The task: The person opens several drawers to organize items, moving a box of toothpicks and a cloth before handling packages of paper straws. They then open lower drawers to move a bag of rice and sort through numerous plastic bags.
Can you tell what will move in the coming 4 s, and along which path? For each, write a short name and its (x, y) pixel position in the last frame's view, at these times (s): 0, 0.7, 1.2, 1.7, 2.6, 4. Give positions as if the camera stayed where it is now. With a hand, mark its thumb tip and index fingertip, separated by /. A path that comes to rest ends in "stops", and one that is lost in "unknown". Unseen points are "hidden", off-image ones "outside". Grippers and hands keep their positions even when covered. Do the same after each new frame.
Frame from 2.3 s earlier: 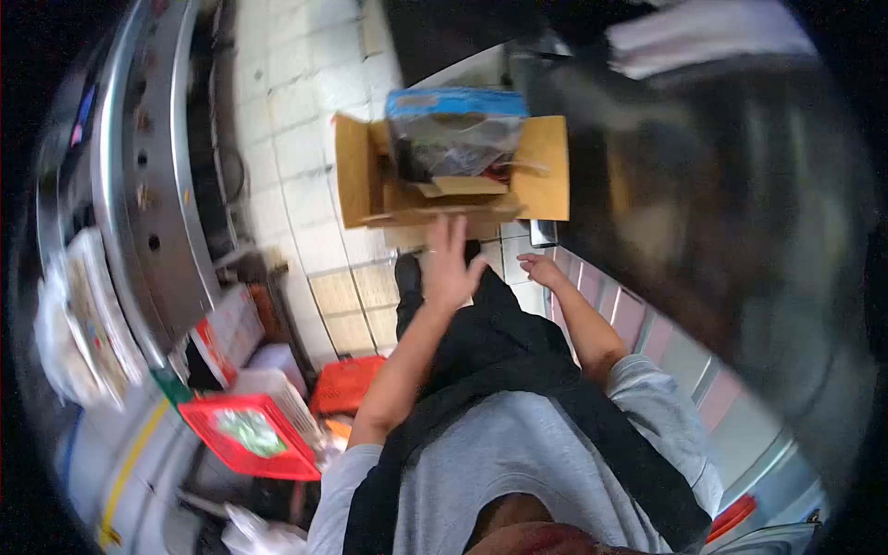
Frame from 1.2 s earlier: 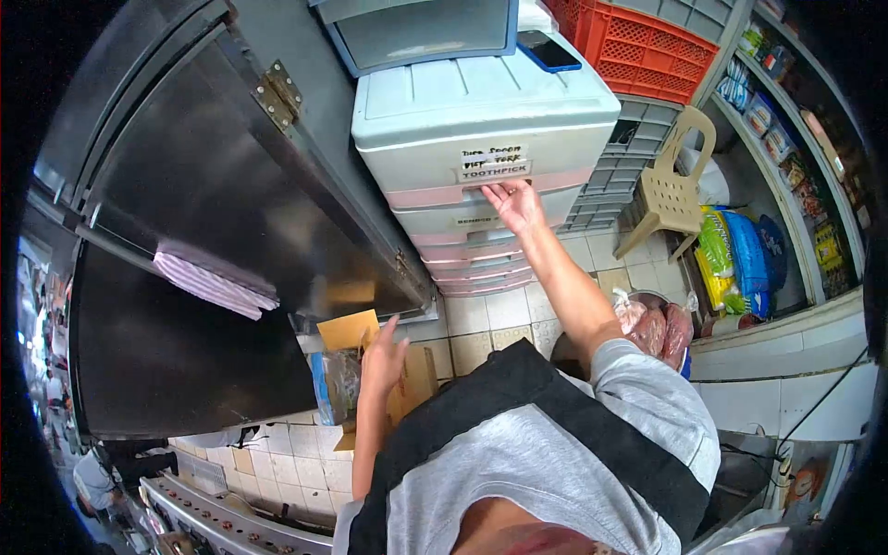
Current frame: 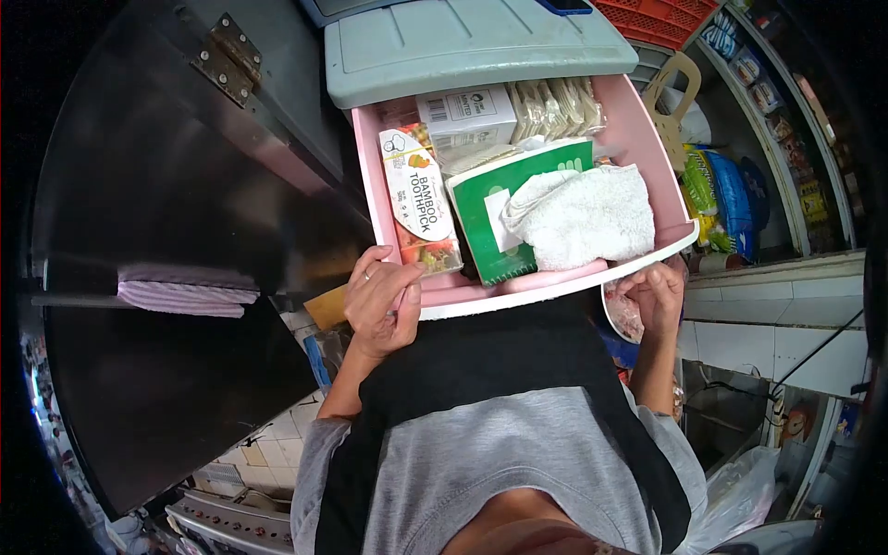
drawer labeled toothpick: (516, 194) (512, 147) (492, 129) stops
drawer labeled bended straw: (480, 197) (480, 197) (480, 197) (489, 181) (511, 263) (511, 247)
green and white paper straw pack: hidden hidden hidden (485, 164) (485, 164) (486, 272)
left hand: (413, 282)/(418, 267) (371, 163)/(376, 144) (437, 73)/(436, 35) (444, 105)/(438, 35) (457, 132)/(463, 88) (497, 277)/(545, 263)
right hand: (653, 271)/(635, 280) (628, 157)/(610, 157) (518, 157)/(512, 166) (497, 197)/(493, 193) (533, 359)/(530, 358) (531, 338)/(531, 342)

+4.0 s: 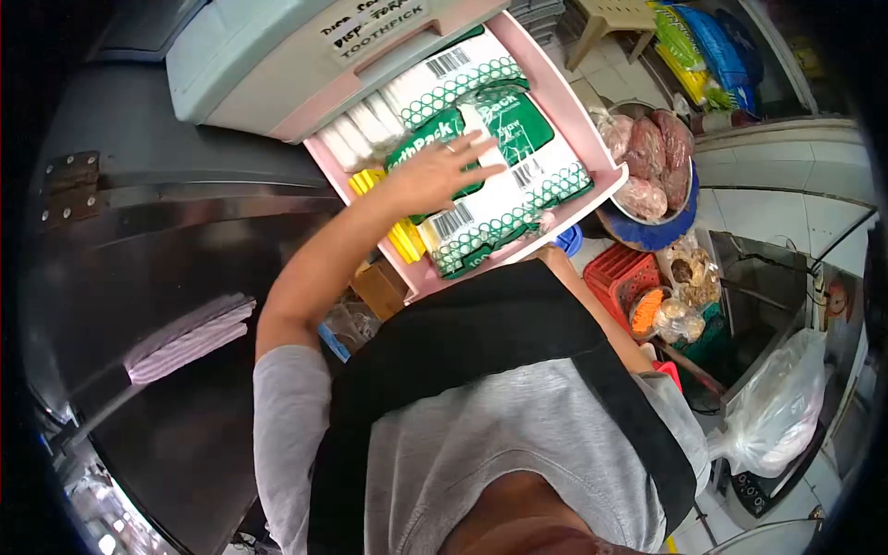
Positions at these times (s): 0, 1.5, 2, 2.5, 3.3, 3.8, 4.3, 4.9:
drawer labeled bended straw: (465, 160) (428, 148) (385, 103) (406, 107) (450, 144) stops
green and white paper straw pack: (451, 194) (441, 51) (441, 51) (441, 51) (484, 111) (485, 112) (420, 156) (421, 153)
green and white paper straw pack: (534, 150) (534, 150) (534, 150) (534, 150) (534, 150) (534, 150) (534, 150) (495, 115)
yellow glove packets: (388, 219) (379, 168) (362, 142) (348, 118) (390, 155) (383, 163) (358, 183) (358, 183)
left hand: (453, 201)/(502, 168) (418, 205)/(397, 175) (359, 237)/(349, 219) (392, 225)/(381, 207) (465, 216)/(469, 187) (469, 172)/(476, 151) (412, 167)/(385, 146) (467, 178)/(392, 155)
right hand: (523, 255)/(525, 257) (485, 203)/(483, 203) (380, 111)/(373, 100) (403, 108)/(385, 97) (520, 160)/(512, 142) (506, 105)/(523, 79) (434, 164)/(442, 108) (509, 116)/(527, 100)

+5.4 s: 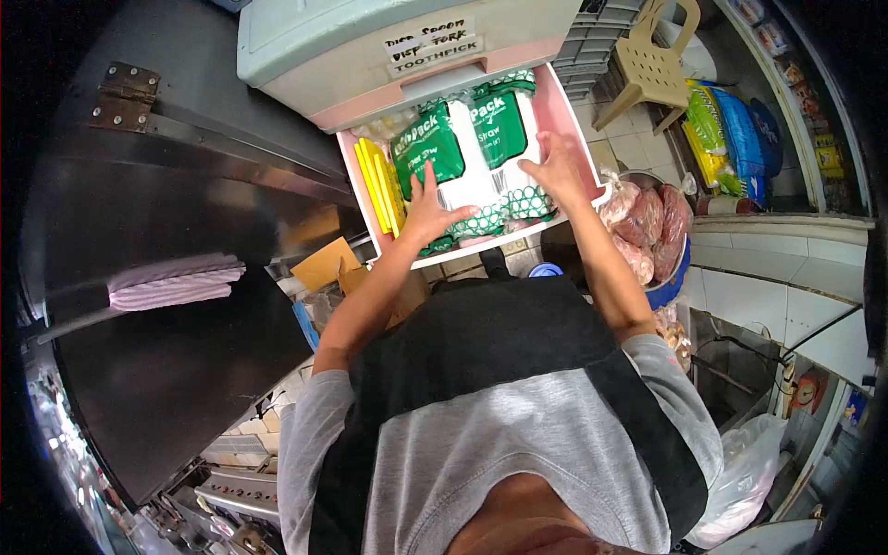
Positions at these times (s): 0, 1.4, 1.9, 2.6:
drawer labeled bended straw: (469, 166) (436, 121) stops
pink plastic drawer: (404, 160) (404, 160) (404, 160) (459, 160)
left hand: (476, 215)/(421, 167) (350, 253)/(341, 235) (342, 41)/(313, 10) (355, 35)/(318, 15)
right hand: (522, 159)/(546, 134) (426, 130)/(424, 118) (455, 179)/(453, 176) (482, 202)/(479, 197)

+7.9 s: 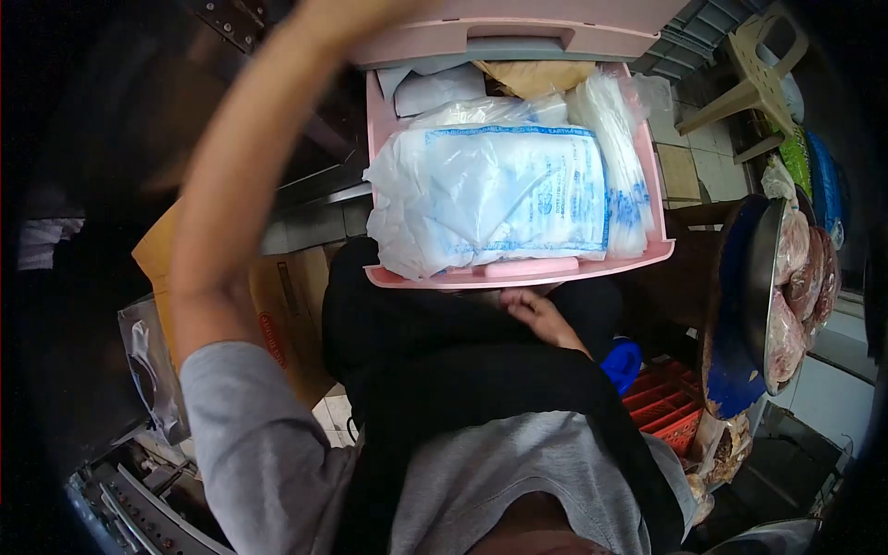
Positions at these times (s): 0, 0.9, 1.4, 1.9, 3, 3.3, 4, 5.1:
large blue-bordered pack of plastic bags: (493, 197) (514, 254) (519, 263) (528, 244) (523, 256) stops
long clear pack of plastic bags: (493, 112) (491, 146) (538, 158) (498, 151) (531, 156) (523, 153) (515, 161) (467, 88)
small folded pack of plastic bags: hidden hidden (447, 140) (471, 123) (481, 142) (448, 143) (466, 130) (461, 176)

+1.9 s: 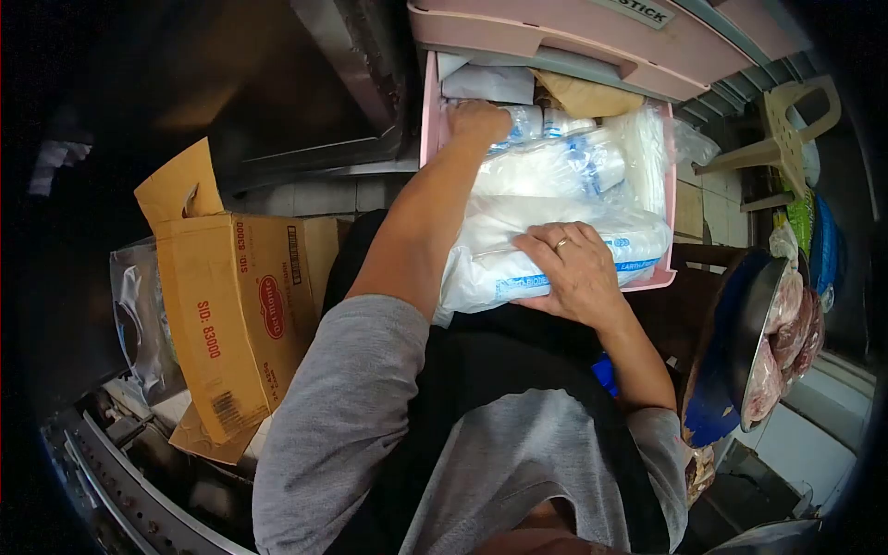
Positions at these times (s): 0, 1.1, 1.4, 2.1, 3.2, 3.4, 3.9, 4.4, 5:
large blue-bordered pack of plastic bags: (548, 253) (542, 263) (545, 260) (547, 260) (545, 258) (551, 235) (560, 204) stops
long clear pack of plastic bags: (555, 164) (584, 176) (578, 171) (569, 176) (539, 96) (391, 9) (424, 97) (527, 111) (650, 197)
small folded pack of plastic bags: (513, 125) (529, 148) (496, 141) (510, 132) (525, 181) (454, 122) (491, 166) (557, 222) (672, 284)
left hand: (505, 112)/(483, 109) (534, 209)/(526, 177) (536, 215)/(529, 194) (499, 139)/(487, 110) (506, 135)/(498, 125) (363, 84)/(337, 51) (397, 121)/(381, 91) (511, 131)/(496, 104) (647, 182)/(640, 175)
right hand: (523, 293)/(525, 240) (523, 301)/(528, 249) (519, 296)/(526, 247) (521, 304)/(533, 253) (538, 313)/(547, 267) (523, 268)/(531, 217) (640, 180)/(664, 162) (613, 212)/(615, 196) (712, 203)/(722, 182)

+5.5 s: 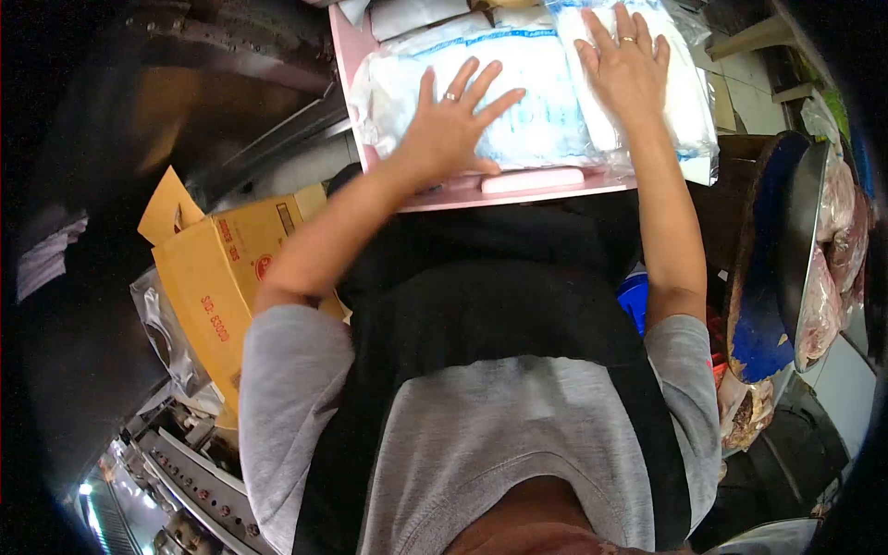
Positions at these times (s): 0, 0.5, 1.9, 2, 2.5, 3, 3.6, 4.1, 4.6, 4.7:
pink drawer of plastic bags: (506, 104) (506, 104) (506, 104) (506, 104) (506, 104) (506, 104) (506, 104) (512, 76) (492, 23) (491, 23)
large blue-bordered pack of plastic bags: (479, 104) (477, 80) (497, 127) (482, 131) (506, 119) (479, 119) (447, 110) stops
long clear pack of plastic bags: (638, 76) (642, 70) (452, 38) (455, 31) (478, 31) (476, 31) (476, 31) (476, 31) hidden hidden
small folded pack of plastic bags: (687, 153) (680, 160) (667, 115) (667, 115) (667, 115) (587, 119) (586, 110) (593, 91) outside outside
left hand: (497, 166)/(527, 99) (470, 88)/(500, 52) (487, 119)/(469, 82) (488, 117)/(468, 78) (452, 68)/(421, 61) (440, 70)/(414, 61) (465, 224)/(455, 189) (437, 194)/(429, 187) (408, 70)/(394, 68) (409, 73)/(394, 71)
right hand: (589, 48)/(596, 18) (594, 36)/(589, 9) (452, 17)/outside (430, 27)/(404, 8) (554, 29)/(559, 8) (626, 118)/(640, 90) (581, 165)/(577, 118) (588, 175)/(576, 133) (548, 51)/(554, 28) (546, 58)/(564, 46)

